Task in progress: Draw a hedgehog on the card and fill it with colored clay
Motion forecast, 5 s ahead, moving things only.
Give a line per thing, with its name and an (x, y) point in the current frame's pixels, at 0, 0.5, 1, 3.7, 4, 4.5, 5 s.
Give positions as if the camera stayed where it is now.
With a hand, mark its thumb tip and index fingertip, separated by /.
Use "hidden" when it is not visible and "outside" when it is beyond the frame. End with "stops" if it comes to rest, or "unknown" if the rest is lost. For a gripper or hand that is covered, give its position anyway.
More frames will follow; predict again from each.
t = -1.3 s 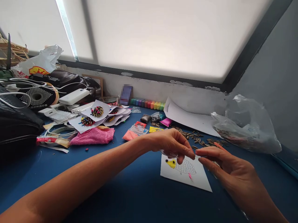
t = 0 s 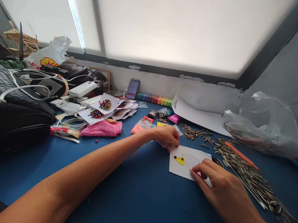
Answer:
small pink clay piece: hidden hidden hidden (198, 173) (195, 173) (189, 172) hidden
right hand: (193, 168)/(194, 176) (193, 169)/(193, 177) (198, 175)/(194, 177) (200, 174)/(201, 179) (196, 168)/(198, 180) (190, 167)/(194, 178) (191, 167)/(193, 174)

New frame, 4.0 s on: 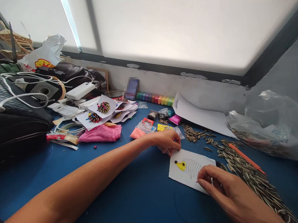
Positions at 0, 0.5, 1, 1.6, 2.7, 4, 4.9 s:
small pink clay piece: (197, 181) (192, 179) hidden hidden hidden (192, 178) hidden
right hand: (199, 176)/(201, 188) (192, 173)/(197, 184) (193, 173)/(195, 180) (199, 180)/(194, 186) (194, 177)/(191, 180) (197, 192)/(191, 179) unknown

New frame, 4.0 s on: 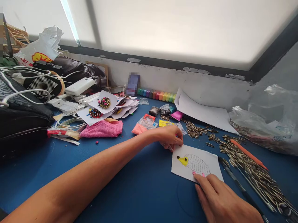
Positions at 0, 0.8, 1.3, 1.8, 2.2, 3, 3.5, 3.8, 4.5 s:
small clear zip bag of pink clay: (167, 146) (167, 146) (167, 146) (167, 146) (167, 146) (169, 183) stops
left hand: (181, 145)/(180, 147) (181, 145)/(181, 147) (181, 145)/(180, 147) (181, 145)/(180, 147) (181, 145)/(180, 147) (187, 183)/(185, 183) (187, 182)/(187, 183) (189, 183)/(191, 180) (188, 182)/(191, 180)

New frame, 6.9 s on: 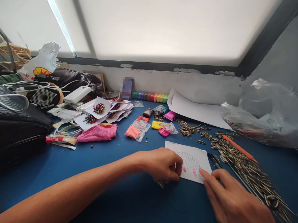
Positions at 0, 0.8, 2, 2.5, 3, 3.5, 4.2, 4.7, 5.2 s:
left hand: (175, 179)/(177, 179) (176, 178)/(185, 179) (174, 178)/(192, 179) stops
right hand: (209, 183)/(200, 172) (204, 184)/(198, 183) (201, 188)/(192, 171) (205, 183)/(196, 170) (201, 184)/(192, 169) (203, 187)/(194, 170) (202, 184)/(192, 171) (199, 183)/(191, 168) (199, 188)/(192, 172)

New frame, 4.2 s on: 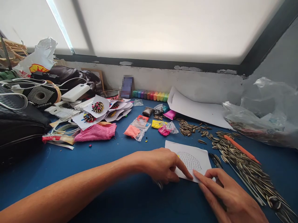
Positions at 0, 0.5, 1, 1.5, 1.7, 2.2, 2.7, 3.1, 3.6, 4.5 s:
small clear zip bag of pink clay: (159, 184) (160, 184) (159, 183) (159, 183) (159, 183) (159, 167) (165, 150) (181, 151) (192, 165) (186, 152)
left hand: (175, 179)/(193, 180) (175, 179)/(193, 180) (175, 179)/(192, 179) (176, 179)/(192, 180) (175, 179)/(193, 180) (186, 162)/(192, 164) (185, 138)/(183, 145) (195, 144)/(205, 140) (205, 151)/(212, 146) (207, 132)/(205, 138)
right hand: (203, 185)/(193, 172) (200, 184)/(192, 168) (200, 189)/(193, 172) (200, 186)/(193, 169) (202, 185)/(194, 167) (204, 182)/(197, 169) (209, 179)/(201, 166) (208, 134)/(195, 138) (206, 142)/(193, 145) (200, 147)/(195, 152)

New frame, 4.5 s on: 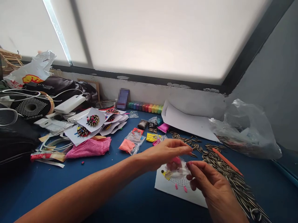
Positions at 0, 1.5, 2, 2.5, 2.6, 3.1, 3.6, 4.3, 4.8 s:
small clear zip bag of pink clay: (177, 168) (180, 157) (181, 161) (181, 162) (180, 162) (179, 161) (183, 158) (186, 159) (191, 160)
left hand: (194, 149)/(194, 154) (184, 157)/(186, 148) (183, 161)/(188, 156) (187, 158)/(188, 152) (185, 157)/(187, 151) (183, 155)/(190, 155) (187, 157)/(193, 150) (180, 163)/(176, 166) (185, 164)/(183, 172)
right hand: (188, 163)/(185, 167) (187, 165)/(185, 173) (185, 166)/(186, 170) (190, 163)/(189, 168) (192, 163)/(190, 168) (194, 165)/(189, 167) (189, 164)/(189, 174) (191, 166)/(191, 169) (194, 173)/(187, 169)

